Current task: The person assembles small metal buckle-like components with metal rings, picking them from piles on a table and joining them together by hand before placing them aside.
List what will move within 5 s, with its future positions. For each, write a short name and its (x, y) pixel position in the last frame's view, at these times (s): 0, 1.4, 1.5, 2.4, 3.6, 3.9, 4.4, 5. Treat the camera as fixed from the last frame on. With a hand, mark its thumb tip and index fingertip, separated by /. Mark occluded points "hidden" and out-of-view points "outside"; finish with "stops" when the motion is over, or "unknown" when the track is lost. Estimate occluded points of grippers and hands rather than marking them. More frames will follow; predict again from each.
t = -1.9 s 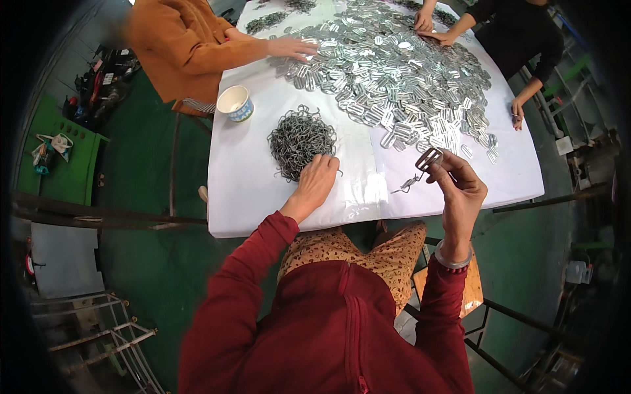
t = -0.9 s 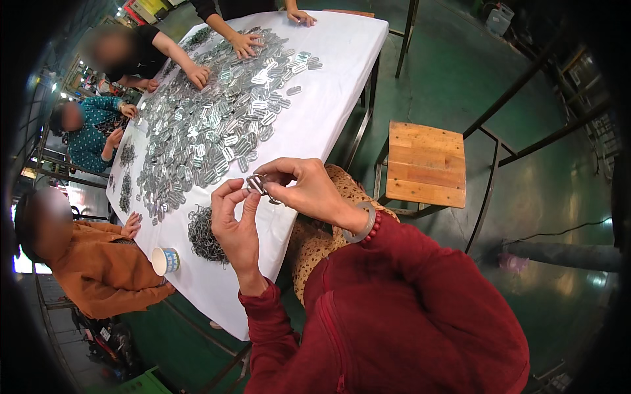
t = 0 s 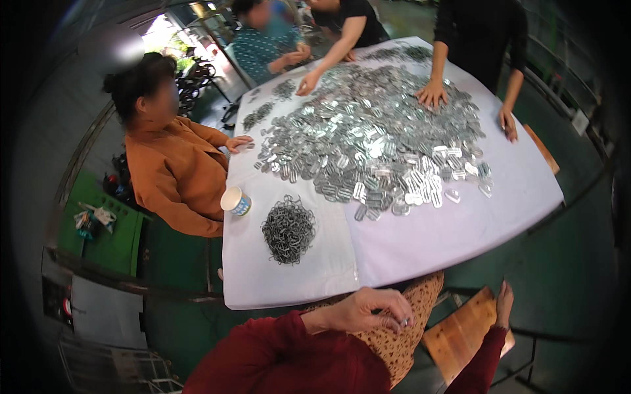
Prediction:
chain of linked metal buckles: (405, 321) (455, 309) (444, 318) (415, 263) (399, 295) (400, 300) (406, 295) (400, 297)
left hand: (396, 329)/(397, 325) (445, 324)/(447, 313) (435, 327)/(436, 318) (392, 310)/(393, 304) (315, 235)/(316, 234) (328, 223)/(329, 218) (396, 302)/(395, 294) (392, 300)/(394, 294)
right hand: (504, 282)/(505, 280) (557, 258)/(559, 246) (515, 230)/(514, 218) (419, 267)/(422, 253) (412, 299)/(418, 292) (414, 304)/(419, 294) (408, 303)/(413, 294) (444, 256)/(444, 244)

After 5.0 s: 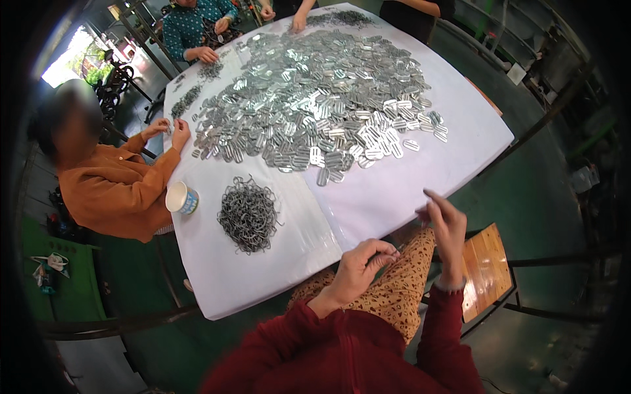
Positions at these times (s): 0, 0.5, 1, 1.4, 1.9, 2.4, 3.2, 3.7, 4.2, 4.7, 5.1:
chain of linked metal buckles: (397, 252) (396, 257) (402, 245) (390, 253) (395, 252) (393, 262) (405, 248) (414, 246) (403, 256) (407, 262) (401, 257)
slotted silver buckle: (411, 145) (400, 150) (402, 238) (398, 248) (401, 250) (402, 262) (399, 253) (409, 250) hidden hidden hidden
slotted silver buckle: hidden hidden (412, 148) (412, 148) (412, 148) (412, 148) (412, 148) (412, 148) (412, 148) (419, 142) (410, 178)
left hand: (391, 258)/(390, 251) (388, 262)/(388, 256) (399, 253)/(395, 245) (374, 259)/(370, 235) (284, 216)/(285, 214) (267, 180)/(270, 173) (397, 263)/(394, 256) (405, 259)/(403, 250) (393, 261)/(399, 251) (402, 268)/(402, 260) (397, 267)/(397, 258)
right hand: (427, 203)/(423, 191) (399, 153)/(402, 152) (412, 238)/(411, 226) (411, 249)/(413, 238) (408, 254)/(411, 241) (411, 261)/(415, 247) (406, 255)/(410, 244) (415, 252)/(420, 240) (401, 261)/(412, 229) (419, 143)/(422, 137) (416, 173)/(413, 170)

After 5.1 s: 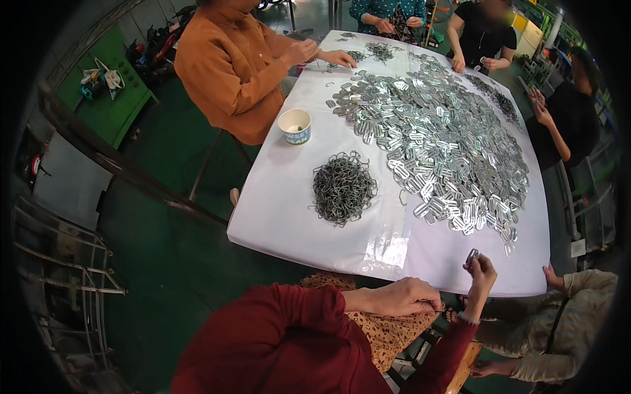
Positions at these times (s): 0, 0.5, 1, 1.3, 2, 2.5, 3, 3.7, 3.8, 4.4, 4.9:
chain of linked metal buckles: (440, 308) (446, 303) (432, 298) (434, 302) (435, 304) (430, 307) (434, 303) (437, 309) (437, 314) (431, 302) (445, 300)
slotted silver buckle: (471, 258) (454, 296) (441, 294) (446, 299) (456, 301) (449, 305) (449, 300) hidden hidden hidden hidden
slotted silver buckle: hidden hidden hidden hidden hidden hidden hidden hidden hidden (455, 239) (455, 297)
left hand: (431, 314)/(436, 307) (438, 307)/(440, 298) (419, 304)/(423, 300) (421, 306)/(431, 292) (376, 186)/(379, 186) (414, 192)/(416, 188) (442, 302)/(446, 297) (433, 301)/(438, 300) (431, 306)/(438, 307) (425, 301)/(430, 299) (435, 307)/(439, 299)
right hand: (475, 258)/(475, 255) (452, 305)/(459, 299) (440, 303)/(449, 297) (444, 306)/(453, 301) (458, 306)/(462, 304) (447, 312)/(454, 308) (441, 306)/(450, 299) (450, 304)/(468, 293) (463, 268)/(471, 258) (455, 244)/(460, 236) (452, 305)/(462, 297)

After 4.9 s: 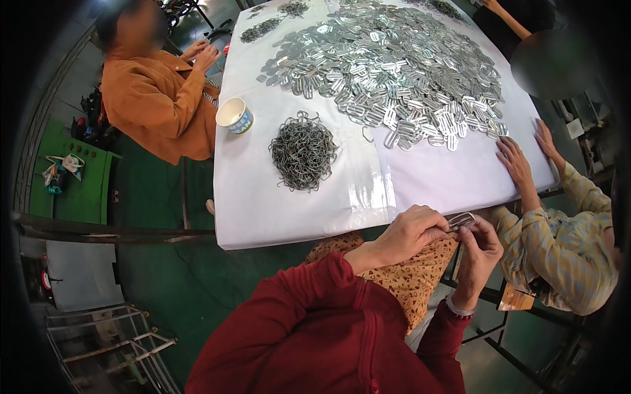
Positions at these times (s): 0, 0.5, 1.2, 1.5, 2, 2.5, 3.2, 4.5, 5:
chain of linked metal buckles: (452, 227) (432, 229) (439, 238) (441, 233) (445, 228) (449, 239) (445, 225) (434, 247) (423, 267)
slotted silver buckle: (461, 220) (452, 225) (460, 232) (467, 223) (473, 221) (479, 230) (463, 216) hidden hidden
small wire hook: hidden hidden hidden hidden (257, 176) (243, 190) stops
small wire hook: hidden hidden (290, 194) (263, 207) stops
left hand: (443, 237)/(444, 228) (377, 153)/(382, 139) (284, 198)/(285, 195) (270, 188)/(267, 186) (252, 180)/(253, 179) (287, 192)/(287, 188) (427, 201)/(435, 196) (426, 249)/(429, 244) (416, 271)/(419, 264)
right hand: (462, 229)/(470, 217) (451, 235)/(460, 223) (463, 240)/(471, 227) (470, 230)/(478, 219) (475, 229)/(482, 217) (480, 240)/(489, 226) (470, 224)/(474, 212) (437, 238)/(434, 234) (398, 101)/(397, 93)

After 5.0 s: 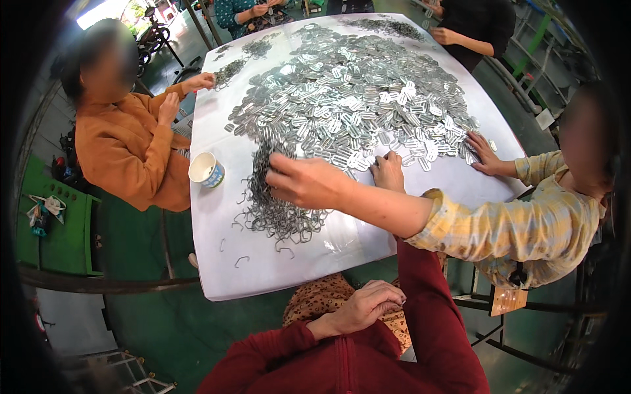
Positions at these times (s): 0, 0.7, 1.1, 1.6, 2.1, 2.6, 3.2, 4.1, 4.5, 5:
chain of linked metal buckles: (401, 302) (408, 273) (408, 277) (397, 283) (398, 281) (430, 269) (458, 249) (421, 264) (424, 262) (438, 247)
slotted silver buckle: hidden (422, 264) (419, 275) (416, 280) (416, 278) (454, 254) (470, 231) hidden hidden hidden
slotted silver buckle: hidden hidden hidden hidden hidden hidden hidden hidden (417, 180) (445, 243)
left hand: (396, 307)/(398, 300) (407, 285)/(404, 276) (405, 285)/(400, 269) (313, 189)/(313, 188) (331, 207)/(327, 206) (321, 195)/(323, 190) (464, 233)/(467, 227) (418, 265)/(421, 261) (419, 265)/(421, 261) (429, 255)/(431, 247)
right hand: (360, 141)/(359, 133) (426, 269)/(433, 261) (422, 283)/(429, 274) (419, 287)/(424, 280) (421, 286)/(426, 279) (459, 261)/(464, 250) (475, 236)/(478, 222) (422, 161)/(423, 157) (421, 184)/(421, 176) (450, 252)/(454, 239)

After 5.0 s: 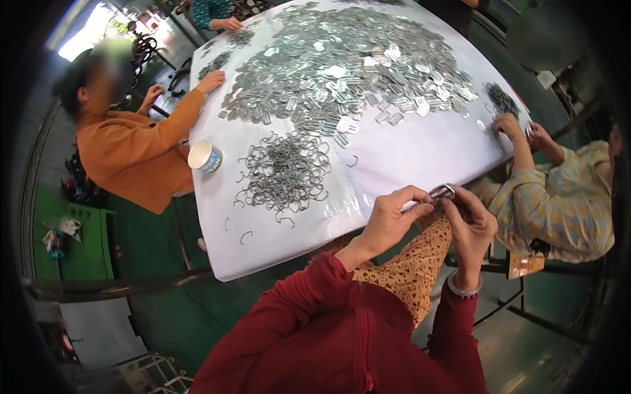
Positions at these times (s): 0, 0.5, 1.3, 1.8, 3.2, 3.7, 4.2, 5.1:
chain of linked metal buckles: (435, 197) (420, 206) (418, 213) (420, 211) (558, 309) hidden hidden hidden
slotted silver buckle: (442, 192) (429, 202) (425, 203) (436, 193) hidden hidden hidden hidden
small wire hook: (353, 161) (371, 167) (414, 184) (437, 189) hidden hidden hidden hidden
left hand: (428, 208)/(429, 198) (363, 169)/(356, 162) (406, 190)/(406, 183) (428, 197)/(428, 189) (440, 206)/(447, 200) (429, 195)/(435, 192) (417, 187)/(426, 183) (431, 204)/(438, 199)
right hand: (448, 201)/(451, 187) (432, 214)/(439, 199) (432, 211)/(435, 195) (438, 205)/(447, 183) unknown

